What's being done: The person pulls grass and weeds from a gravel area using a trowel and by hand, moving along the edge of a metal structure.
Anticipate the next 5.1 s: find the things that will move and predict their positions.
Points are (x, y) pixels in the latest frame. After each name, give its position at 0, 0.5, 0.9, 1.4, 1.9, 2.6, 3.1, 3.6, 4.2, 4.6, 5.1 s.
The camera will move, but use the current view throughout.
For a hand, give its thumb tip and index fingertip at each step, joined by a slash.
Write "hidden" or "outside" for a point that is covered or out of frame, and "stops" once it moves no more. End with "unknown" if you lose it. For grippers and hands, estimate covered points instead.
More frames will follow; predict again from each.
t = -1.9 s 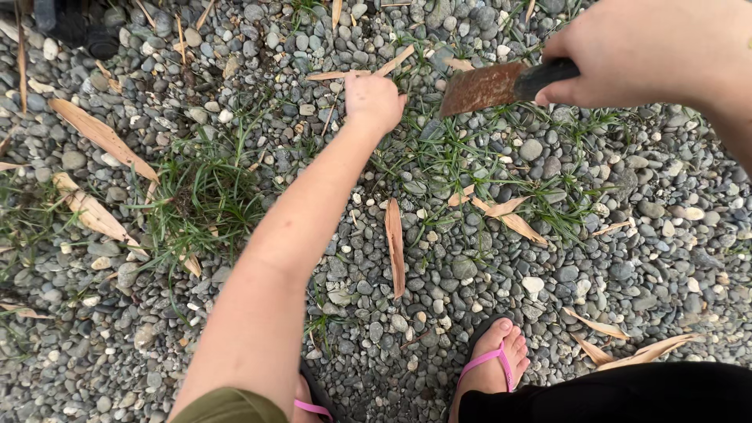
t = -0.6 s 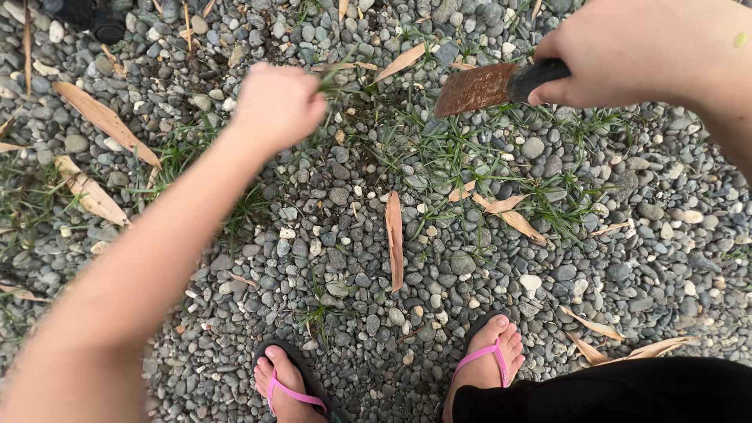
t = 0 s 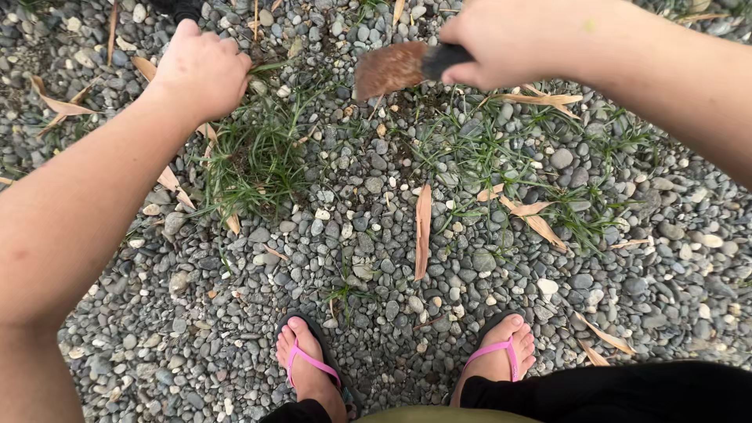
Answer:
rusty trowel with black handle: (414, 66) (323, 93) (345, 75) (488, 24) (535, 62) (597, 102) (594, 107) (595, 108) (613, 102) stops
small tuft of grass: (264, 71) (246, 127) (268, 142) hidden hidden hidden hidden hidden hidden hidden hidden
handful of grass with roots: (441, 129) (441, 129) (441, 129) (441, 129) (441, 129) (441, 129) (491, 121) (479, 127) (516, 59) (525, 86) (507, 86)
left hand: (245, 81)/(233, 71) (212, 138)/(205, 135) (246, 152)/(234, 143) (247, 136)/(232, 143) (418, 181)/(428, 177) (456, 125)/(467, 117) (473, 127)/(474, 125) (448, 141)/(450, 135) (504, 74)/(497, 69) (495, 103)/(494, 97) (472, 109)/(474, 107)
right hand: (443, 83)/(462, 59) (374, 97)/(374, 60) (393, 84)/(394, 51) (540, 41)/(551, 13) (578, 82)/(596, 51) (640, 115)/(667, 93) (637, 120)/(664, 102) (640, 123)/(672, 105) (660, 119)/(686, 101) (661, 124)/(692, 102) (664, 125)/(694, 104)

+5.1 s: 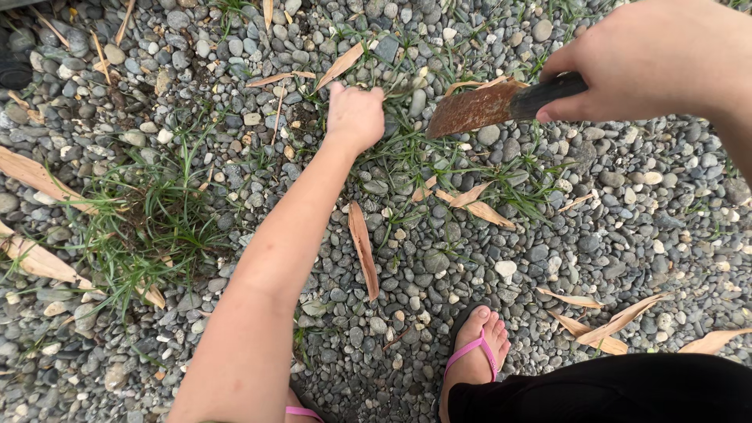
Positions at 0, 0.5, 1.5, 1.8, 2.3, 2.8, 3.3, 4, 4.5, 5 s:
rusty trowel with black handle: (503, 103) (500, 102) (466, 86) (466, 89) (474, 95) (475, 95) (470, 90) (465, 105) (480, 93) (478, 107)
handful of grass with roots: (397, 92) (360, 57) (377, 67) (302, 35) (384, 66) (386, 73) (322, 92) (368, 152) (409, 138) (412, 151)
left hand: (373, 110)/(374, 107) (338, 63)/(343, 61) (351, 77)/(353, 72) (292, 43)/(287, 43) (361, 66)/(361, 59) (362, 88)/(364, 82) (304, 99)/(311, 93) (346, 160)/(344, 163) (388, 143)/(389, 139) (387, 162)/(380, 163)
right hand: (549, 119)/(571, 90) (540, 114)/(563, 84) (514, 114)/(522, 84) (512, 115)/(524, 83) (521, 117)/(548, 93) (520, 120)/(537, 92) (514, 110)/(538, 84) (506, 122)/(535, 96) (516, 106)/(541, 84) (515, 120)/(536, 93)

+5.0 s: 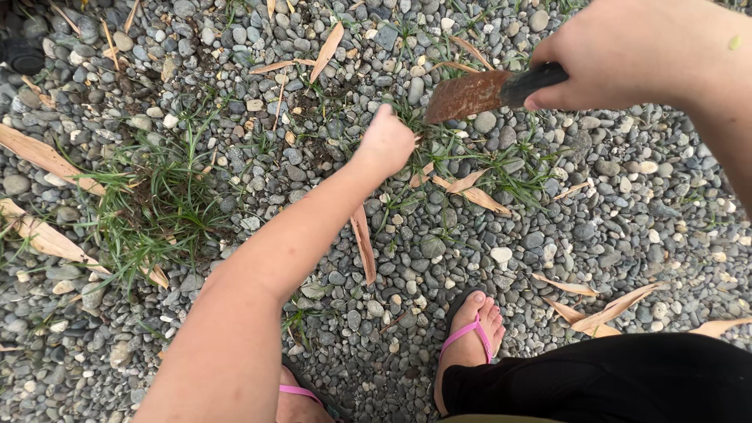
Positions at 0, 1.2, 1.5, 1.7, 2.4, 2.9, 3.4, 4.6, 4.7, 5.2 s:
rusty trowel with black handle: (495, 90) (332, 183) (313, 195) (338, 194) (397, 142) (306, 34) (303, 45) (303, 43) (303, 47) (315, 87)
handful of grass with roots: (423, 139) (104, 241) (131, 210) (119, 210) (119, 210) hidden hidden hidden hidden hidden
small green weed sprig: outside outside outside outside outside outside outside outside (197, 3) (91, 195)
left hand: (397, 150)/(389, 151) (115, 249)/(98, 245) (166, 219)/(136, 200) (147, 224)/(119, 201) (63, 202)/(56, 211) (241, 43)/(222, 35) outside outside (174, 15)/(168, 10) (91, 212)/(78, 214)
right hand: (533, 104)/(556, 77) (383, 201)/(387, 160) (358, 212)/(371, 170) (378, 211)/(384, 172) (429, 160)/(464, 132) (338, 59)/(374, 38) (341, 97)/(374, 81) (344, 94)/(371, 73) (346, 94)/(373, 77) (356, 112)/(395, 77)

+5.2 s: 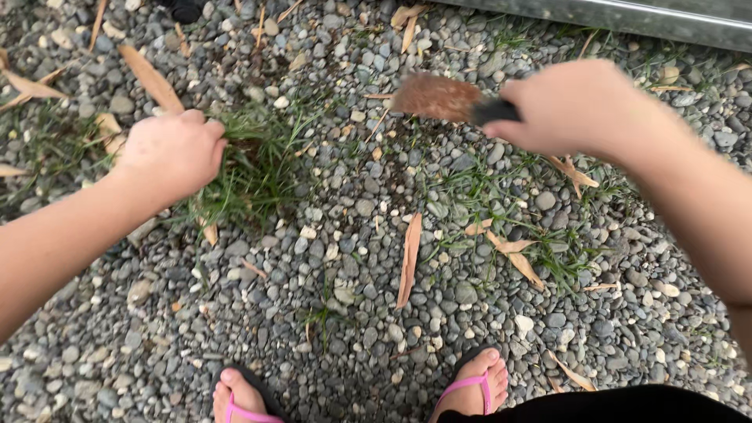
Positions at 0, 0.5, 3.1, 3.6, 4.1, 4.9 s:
rusty trowel with black handle: (458, 103) (395, 177) (412, 186) (439, 156) (564, 232) (563, 244)
left hand: (222, 145)/(207, 144) (185, 169)/(158, 162) unknown
right hand: (490, 131)/(525, 116) (420, 200)/(441, 190) (442, 223)/(464, 207) (475, 196)/(484, 189) (596, 274)/(619, 259) (596, 279)/(615, 274)

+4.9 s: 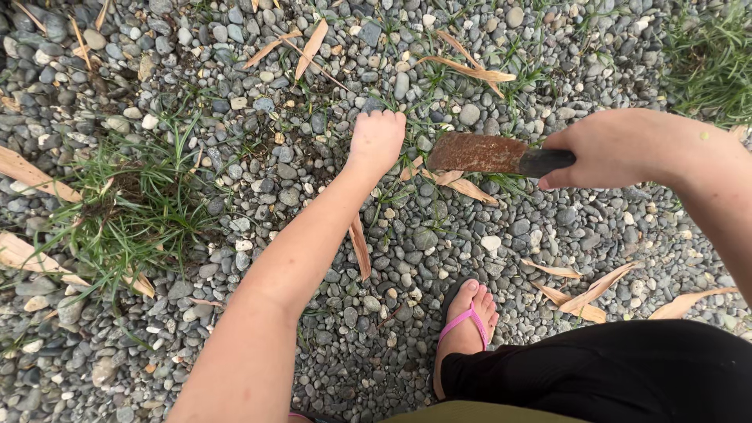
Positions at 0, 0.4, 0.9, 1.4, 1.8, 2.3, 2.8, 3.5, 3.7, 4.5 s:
rusty trowel with black handle: (503, 156) (506, 153) (502, 151) (500, 153) (503, 147) (503, 102) (445, 102) (422, 83) (416, 78) (383, 95)
left hand: (391, 134)/(392, 125) (371, 127)/(361, 121) (361, 141)/(344, 134) (345, 154)/(347, 152) (342, 130)/(340, 132) (338, 110)/(335, 110) (292, 103)/(287, 103) (355, 65)/(348, 73) (352, 73)/(346, 79) (374, 38)/(365, 47)
right hand: (542, 183)/(559, 169) (547, 182)/(569, 167) (542, 179)/(556, 160) (540, 179)/(554, 162) (544, 171)/(558, 154) (537, 136)/(557, 114) (486, 112)/(491, 100) (440, 108)/(447, 92) (438, 101)/(447, 82) (379, 149)/(387, 138)

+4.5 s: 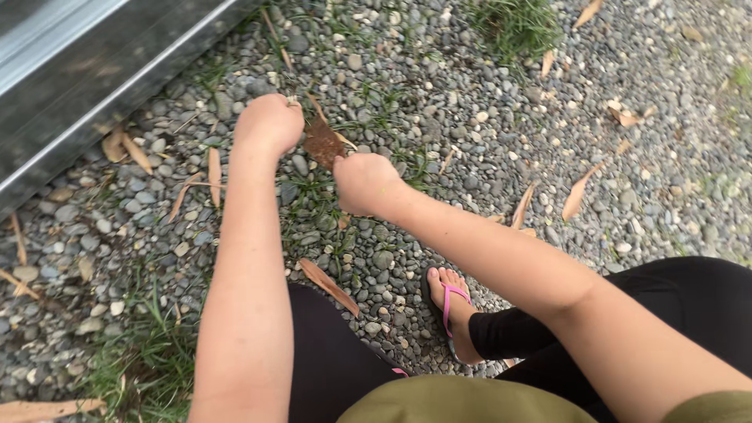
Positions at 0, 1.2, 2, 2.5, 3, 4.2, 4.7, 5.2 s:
rusty trowel with black handle: (327, 146) (318, 144) (376, 122) (501, 14) (529, 57) (489, 72) stops
leafy grass tuft: (382, 103) (382, 103) (382, 103) (382, 103) (400, 81) (384, 93) (381, 102) (319, 112)
left hand: (294, 107)/(289, 117) (265, 145)/(252, 158) (292, 145)/(277, 154) (394, 109)/(390, 107) (384, 86)/(380, 85) (386, 108)/(364, 117) (370, 112)/(361, 117) (325, 121)/(316, 132)
right hand: (350, 189)/(350, 176) (338, 207)/(326, 170) (425, 150)/(395, 122) (541, 38)/(520, 9) (583, 69)/(550, 46) (536, 87)/(503, 66) (536, 81)/(506, 73) (532, 90)/(506, 74)

